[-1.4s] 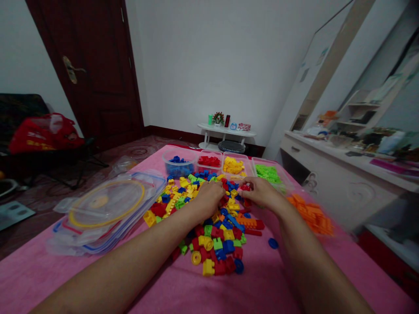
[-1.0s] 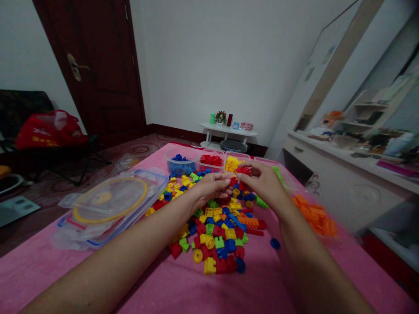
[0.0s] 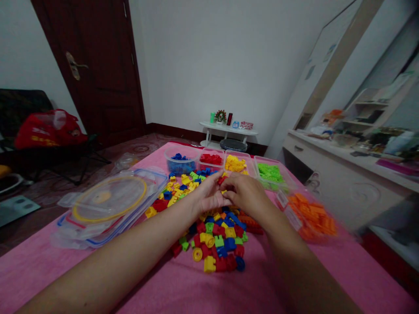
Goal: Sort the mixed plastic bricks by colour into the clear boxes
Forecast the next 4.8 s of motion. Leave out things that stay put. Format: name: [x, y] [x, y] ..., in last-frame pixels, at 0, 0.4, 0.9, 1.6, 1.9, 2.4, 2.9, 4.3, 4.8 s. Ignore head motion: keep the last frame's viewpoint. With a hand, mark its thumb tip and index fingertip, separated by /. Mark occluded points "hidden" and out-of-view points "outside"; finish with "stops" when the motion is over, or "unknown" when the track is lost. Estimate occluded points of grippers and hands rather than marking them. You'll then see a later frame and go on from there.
handful of red bricks: [221, 181] [221, 184] [216, 158] hidden hidden hidden hidden hidden hidden
left hand: [225, 172]/[232, 181] [222, 174]/[229, 176] [218, 136]/[218, 140] [220, 188]/[224, 180] [221, 192]/[223, 188] [218, 193]/[221, 191] [220, 197]/[227, 198] [204, 151]/[208, 148] [178, 133]/[178, 127]
right hand: [226, 193]/[221, 191] [230, 184]/[226, 185] [244, 183]/[241, 182] [246, 192]/[236, 182] [242, 197]/[234, 185] [241, 202]/[236, 195] [237, 196]/[237, 191] [236, 159]/[236, 161] [172, 184]/[169, 177]

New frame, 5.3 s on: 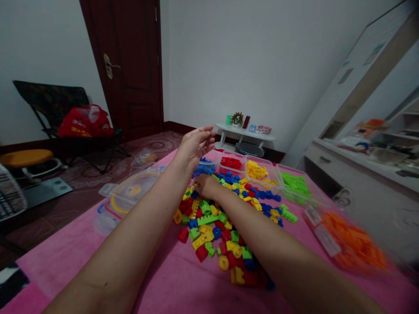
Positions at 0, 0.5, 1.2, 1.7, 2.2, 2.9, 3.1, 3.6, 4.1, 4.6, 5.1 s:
pile of mixed bricks: [220, 223] [220, 223] [232, 225] [234, 233] stops
handful of blue bricks: hidden hidden hidden hidden hidden [222, 193] [227, 198] [240, 183] [225, 163] hidden hidden
left hand: [211, 134]/[212, 126] [211, 134]/[212, 126] [214, 137]/[215, 130] [208, 176]/[208, 173] unknown
right hand: [194, 189]/[194, 186] [193, 197]/[191, 182] [193, 209]/[197, 202] [244, 202]/[237, 201] [245, 210]/[240, 209] [254, 210]/[247, 204] [259, 225]/[245, 215] [262, 187]/[256, 176] [272, 174]/[269, 169] [287, 176]/[282, 174] unknown

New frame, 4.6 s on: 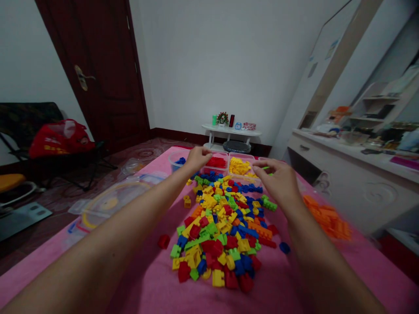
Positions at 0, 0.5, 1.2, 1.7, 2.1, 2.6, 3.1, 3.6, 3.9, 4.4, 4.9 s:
handful of blue bricks: hidden hidden [213, 173] [211, 177] [217, 183] [230, 193] [221, 186] [223, 187] [225, 184] [189, 152] hidden
left hand: [211, 156]/[212, 155] [210, 181]/[218, 174] [213, 171]/[214, 174] [215, 171]/[219, 172] [227, 177]/[228, 178] [232, 168]/[240, 184] [229, 175]/[231, 177] [230, 173]/[235, 182] [227, 169]/[235, 178] [195, 135]/[196, 141] [206, 207]/[214, 198]

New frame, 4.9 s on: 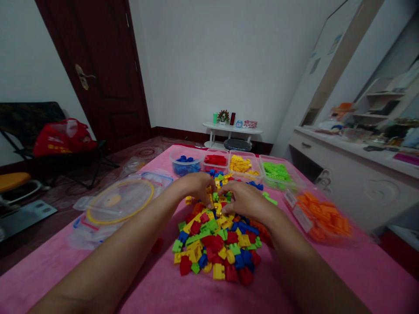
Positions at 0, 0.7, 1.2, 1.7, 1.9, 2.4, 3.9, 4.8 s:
handful of yellow bricks: hidden [239, 199] [215, 192] [232, 185] [236, 181] [254, 159] hidden hidden
left hand: [207, 204]/[215, 194] [210, 182]/[210, 183] [216, 168]/[211, 171] [231, 172]/[229, 173] [228, 173]/[228, 173] [210, 163]/[211, 165] [211, 170]/[213, 171] [200, 194]/[200, 193]
right hand: [224, 209]/[219, 196] [232, 206]/[237, 198] [216, 194]/[216, 190] [235, 166]/[228, 172] [242, 166]/[234, 172] [260, 143]/[255, 150] [244, 208]/[241, 207] [255, 192]/[257, 190]

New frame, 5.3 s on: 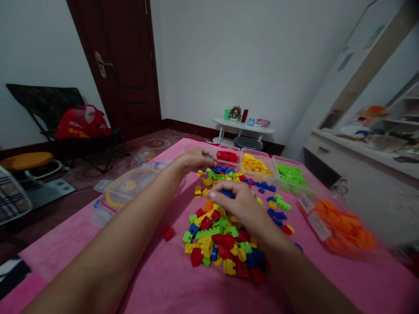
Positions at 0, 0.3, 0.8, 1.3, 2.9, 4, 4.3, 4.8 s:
red brick: [169, 234] [182, 222] [206, 202] [229, 182] hidden hidden hidden hidden
few blue bricks: hidden [202, 139] [217, 165] [219, 167] [199, 153] hidden hidden hidden
left hand: [216, 165]/[216, 161] [202, 135]/[202, 134] [220, 155]/[224, 157] [227, 156]/[233, 160] [200, 146]/[200, 144] [226, 175]/[232, 175] [222, 181]/[226, 177] [222, 175]/[224, 177]
right hand: [213, 192]/[211, 195] [167, 240]/[165, 240] [242, 160]/[240, 167] [216, 187]/[214, 189] [236, 150]/[240, 145] [251, 186]/[244, 176] [238, 181]/[227, 171] [243, 173]/[242, 169]

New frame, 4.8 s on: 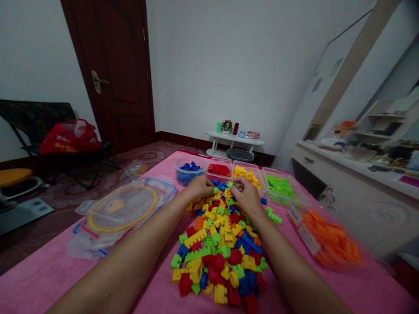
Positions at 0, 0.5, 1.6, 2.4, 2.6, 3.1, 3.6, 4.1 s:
handful of green bricks: [232, 185] hidden [237, 193] [241, 195] [268, 186] hidden hidden hidden
left hand: [213, 190]/[215, 192] [222, 176]/[221, 180] [234, 188]/[238, 183] [238, 179]/[238, 174] [233, 175]/[234, 173] [230, 197]/[234, 191] [225, 201]/[225, 200] [226, 188]/[227, 188]

